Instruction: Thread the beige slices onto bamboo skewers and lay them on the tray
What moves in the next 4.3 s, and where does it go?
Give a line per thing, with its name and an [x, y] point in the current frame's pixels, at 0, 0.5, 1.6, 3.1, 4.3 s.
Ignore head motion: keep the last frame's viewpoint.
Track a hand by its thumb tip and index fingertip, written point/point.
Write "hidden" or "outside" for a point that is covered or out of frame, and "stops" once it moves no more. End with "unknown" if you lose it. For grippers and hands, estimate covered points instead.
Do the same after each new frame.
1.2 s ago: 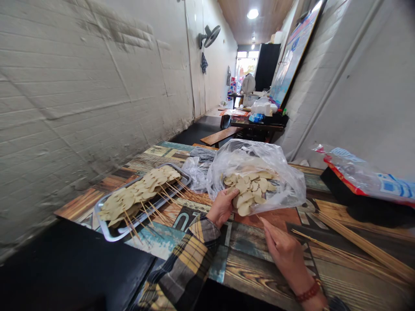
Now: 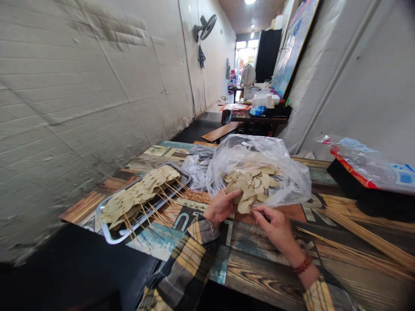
bamboo skewer with beige slices: [246, 206] [250, 205] [249, 202] [267, 187] [246, 207]
thin beige slice: hidden hidden hidden [239, 184] [228, 180]
left hand: [242, 191]/[244, 186] [246, 193]/[247, 190] [239, 186]/[241, 188] [237, 186]/[234, 187] [227, 180]/[225, 179]
right hand: [254, 212]/[252, 216] [257, 209]/[255, 205] [256, 212]/[253, 219] [274, 202]/[267, 205] [257, 218]/[254, 225]

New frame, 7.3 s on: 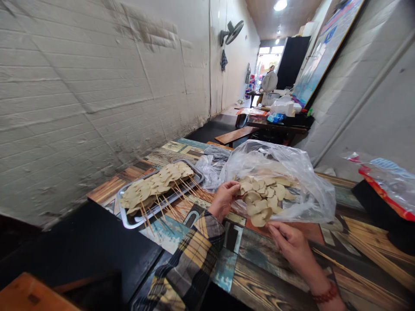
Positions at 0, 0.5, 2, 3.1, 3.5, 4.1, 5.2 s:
thin beige slice: [244, 187] [246, 187] [250, 190] [246, 189] [248, 190] [247, 190] [253, 195]
left hand: [243, 186]/[239, 186] [244, 187]/[242, 187] [246, 186]/[245, 189] [245, 185]/[247, 188] [247, 187]/[247, 190] [246, 186]/[246, 189] [254, 192]/[254, 195]
right hand: [269, 227]/[264, 229] [270, 226]/[267, 233] [271, 223]/[266, 229] [268, 226]/[262, 227] [269, 227]/[263, 227] [266, 224]/[262, 226] [258, 214]/[256, 211]

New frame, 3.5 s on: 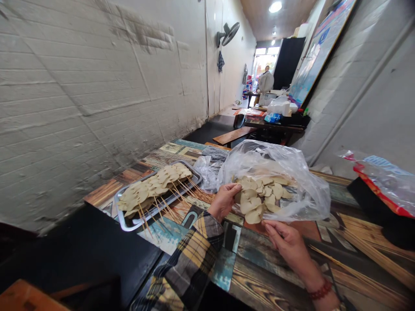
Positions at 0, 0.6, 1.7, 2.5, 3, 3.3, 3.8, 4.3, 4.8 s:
bamboo skewer with beige slices: [254, 210] [252, 209] [254, 216] [255, 216] [252, 210] [253, 211] [254, 211] [246, 200] [244, 196]
thin beige slice: [245, 190] [245, 190] [251, 195] [251, 195] [247, 193] [248, 194] [247, 194] [238, 184] [234, 186]
left hand: [244, 187]/[245, 190] [244, 186]/[244, 189] [252, 192]/[252, 195] [251, 192]/[251, 196] [247, 188]/[245, 190] [248, 189]/[248, 192] [247, 189]/[247, 192] [230, 178]/[233, 181] [222, 178]/[228, 181]
right hand: [266, 226]/[261, 226] [264, 223]/[260, 225] [255, 213]/[254, 210] [256, 212]/[253, 211] [255, 217]/[253, 219] [255, 216]/[255, 219] [255, 215]/[255, 218] [260, 220]/[255, 220] [268, 221]/[265, 218]

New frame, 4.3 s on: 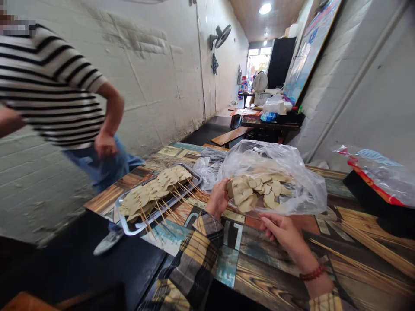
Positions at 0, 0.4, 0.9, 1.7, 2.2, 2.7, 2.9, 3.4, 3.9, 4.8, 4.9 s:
bamboo skewer with beige slices: [246, 198] [244, 195] [219, 186] [142, 201] [145, 199] [150, 193] [150, 193] hidden hidden hidden hidden
thin bamboo skewer: hidden hidden hidden hidden hidden hidden hidden [387, 271] [361, 260] [319, 244] [314, 243]
thin beige slice: [237, 183] [233, 186] [206, 177] hidden hidden hidden hidden hidden hidden hidden hidden
left hand: [229, 178]/[232, 180] [221, 178]/[228, 180] [228, 182]/[233, 184] [229, 183]/[233, 186] [229, 186]/[233, 186] [230, 184]/[233, 184] [233, 181]/[236, 181] [236, 181]/[238, 181] [292, 211]/[288, 210] [295, 236]/[295, 235] [280, 228]/[279, 229]
right hand: [260, 217]/[256, 217] [268, 217]/[265, 215] [240, 209]/[240, 207] [155, 207]/[154, 211] [161, 218]/[157, 224] [187, 220]/[182, 217] [243, 220]/[236, 219] [326, 236]/[319, 232] [323, 237]/[315, 238] [322, 245]/[314, 245] [320, 245]/[314, 246]

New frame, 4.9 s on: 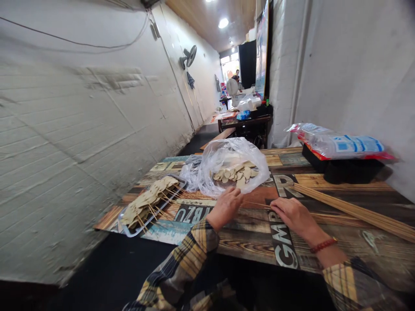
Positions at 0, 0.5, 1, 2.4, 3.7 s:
thin bamboo skewer: [265, 206] [236, 208] [228, 202] [263, 213] [253, 208]
thin beige slice: hidden hidden hidden [236, 175] [239, 184]
left hand: [242, 202]/[242, 204] [198, 202]/[196, 209] [217, 217]/[215, 223] [239, 175]/[234, 176] [234, 183]/[236, 180]
right hand: [273, 207]/[272, 209] [277, 206]/[275, 207] [248, 181]/[246, 181] [249, 184]/[243, 180] [246, 180]/[247, 184]

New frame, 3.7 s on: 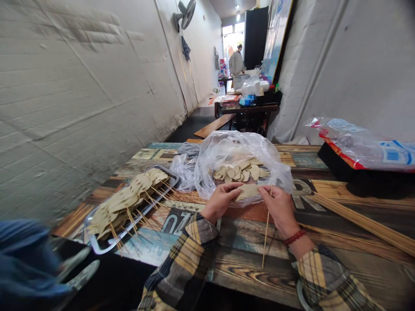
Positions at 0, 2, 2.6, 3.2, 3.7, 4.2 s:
thin bamboo skewer: [267, 225] hidden [267, 238] stops
thin beige slice: [248, 191] [235, 184] stops
left hand: [244, 190]/[245, 185] [233, 183]/[230, 181] [232, 182]/[229, 180] [232, 183]/[230, 181] [232, 183]/[230, 181] [235, 185]/[234, 184]

